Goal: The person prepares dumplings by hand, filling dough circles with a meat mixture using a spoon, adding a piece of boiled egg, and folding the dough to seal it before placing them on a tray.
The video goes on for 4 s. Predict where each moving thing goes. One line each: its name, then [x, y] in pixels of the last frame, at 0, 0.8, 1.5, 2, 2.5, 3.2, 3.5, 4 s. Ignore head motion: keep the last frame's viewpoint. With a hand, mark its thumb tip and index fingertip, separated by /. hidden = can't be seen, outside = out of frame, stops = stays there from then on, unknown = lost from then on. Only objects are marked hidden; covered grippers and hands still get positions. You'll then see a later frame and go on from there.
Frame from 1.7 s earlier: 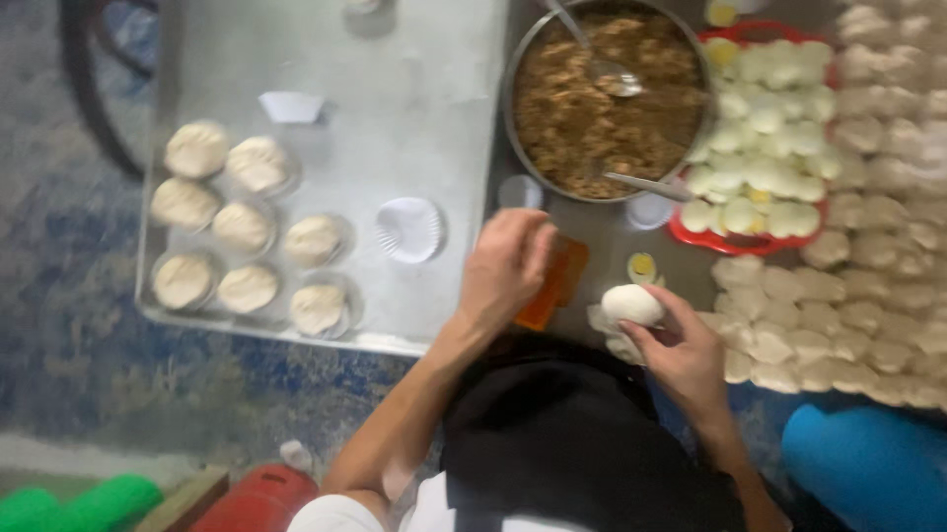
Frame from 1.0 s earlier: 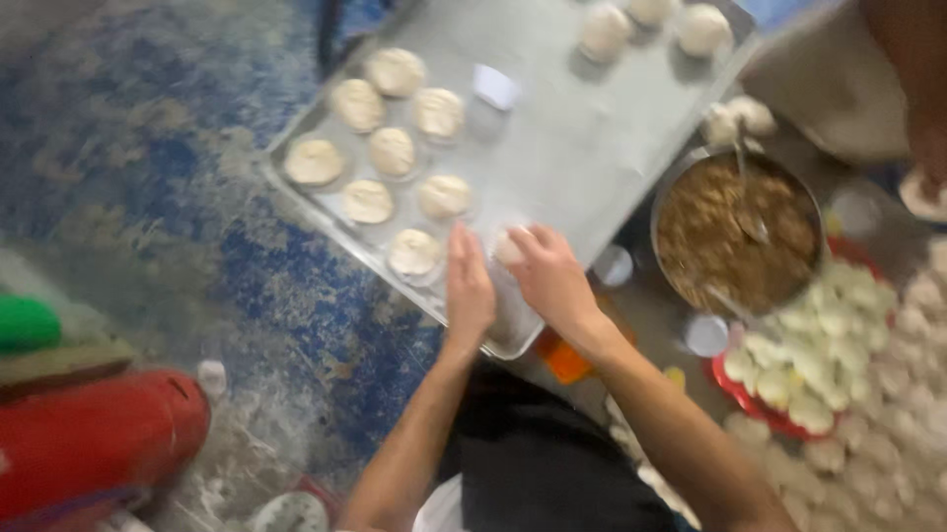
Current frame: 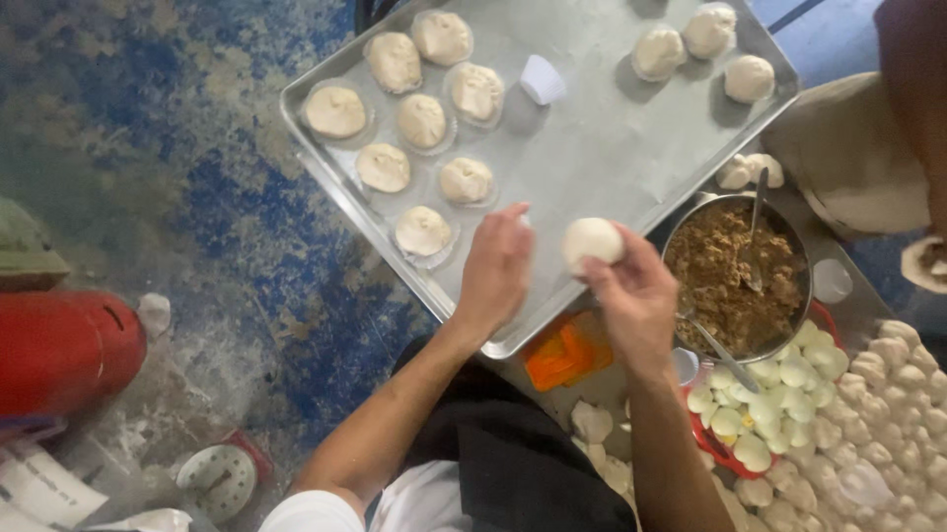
filled dough bun: [592, 244] [543, 233] [508, 163] [530, 134] stops
stack of white paper liners: [524, 225] [528, 264] [528, 264] [550, 239] [588, 337] [637, 442] stops
white paper liner: hidden [536, 238] [508, 169] [531, 138] stops
dough wrapper piece: hidden hidden hidden hidden hidden hidden [689, 511] outside
left hand: [529, 232]/[530, 211] [466, 244]/[480, 227] [492, 301]/[490, 283] [495, 287]/[497, 273] [501, 275]/[505, 262] [508, 289]/[506, 274] [499, 288]/[499, 273] [688, 400]/[690, 397]
right hand: [588, 259]/[602, 224] [545, 262]/[550, 225] [501, 179]/[521, 133] [555, 232]/[569, 223] [602, 344]/[601, 340] [697, 499]/[707, 501] [675, 498]/[694, 504] outside

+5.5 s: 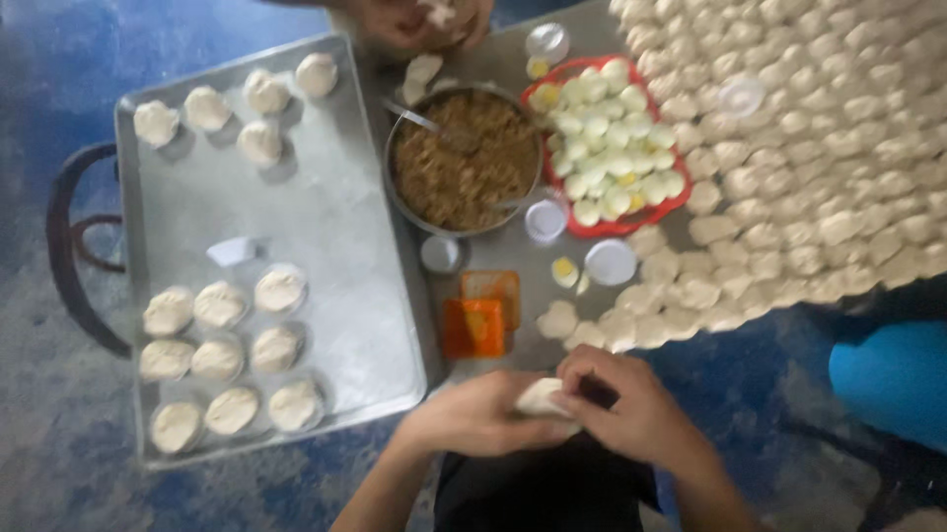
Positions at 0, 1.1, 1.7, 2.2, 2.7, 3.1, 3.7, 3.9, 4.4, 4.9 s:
dough wrapper piece: [545, 399] [405, 288] [408, 281] [396, 244] [402, 244] [429, 180] [382, 226] [387, 237] [423, 182] [426, 197]
metal spoon: [509, 204] [509, 204] [474, 208] [447, 221] [463, 210] [456, 195] [443, 231] [458, 210] [457, 189] [469, 190]
left hand: [544, 408]/[555, 381] [394, 283]/[409, 273] [401, 273]/[410, 269] [386, 240]/[398, 237] [391, 235]/[407, 230] [398, 175]/[422, 165] [370, 219]/[379, 211] [383, 231]/[386, 221] [403, 179]/[412, 168] [425, 187]/[421, 175]
right hand: [562, 396]/[571, 384] [564, 211]/[571, 193] [472, 202]/[483, 206] [459, 225]/[446, 217] [479, 206]/[468, 203] [479, 219]/[462, 192] [459, 222]/[455, 220] [466, 200]/[459, 203] [477, 211]/[463, 183] [493, 198]/[485, 179]

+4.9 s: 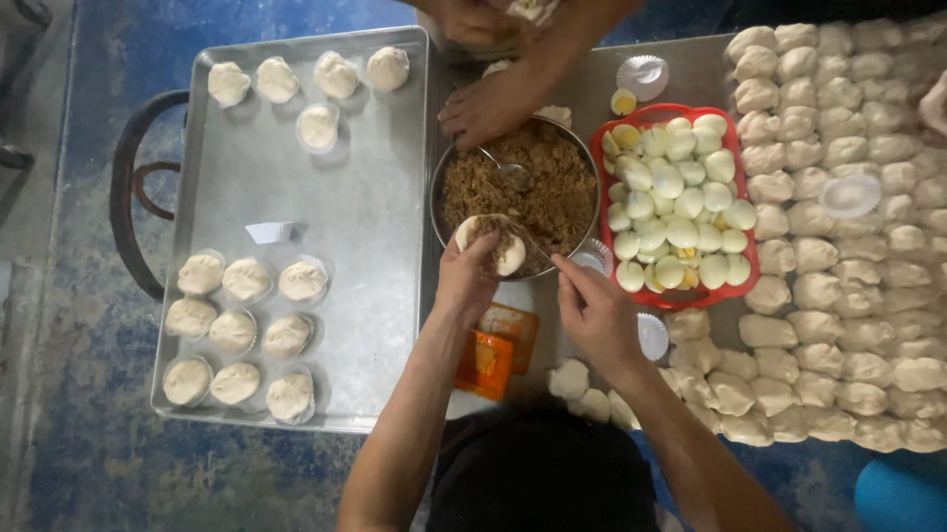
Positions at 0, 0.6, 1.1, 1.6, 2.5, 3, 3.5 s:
dough wrapper piece: [490, 244] [493, 256] [495, 257] [488, 245] [509, 301] [559, 329] [556, 329]
metal spoon: [539, 248] [540, 249] [553, 246] [559, 245] [551, 242] stops
boiled egg half: [587, 330] [587, 330] [587, 330] [593, 326] [605, 318] [592, 320] [603, 325]
left hand: [492, 234]/[491, 217] [492, 243]/[495, 228] [490, 242]/[499, 228] [488, 240]/[489, 222] [501, 294]/[510, 278] [561, 325]/[566, 308] [560, 324]/[565, 311]
right hand: [563, 277]/[559, 254] [563, 279]/[559, 257] [572, 274]/[573, 254] [583, 276]/[581, 256] [608, 324]/[614, 314] [593, 324]/[603, 306] [603, 324]/[605, 311]

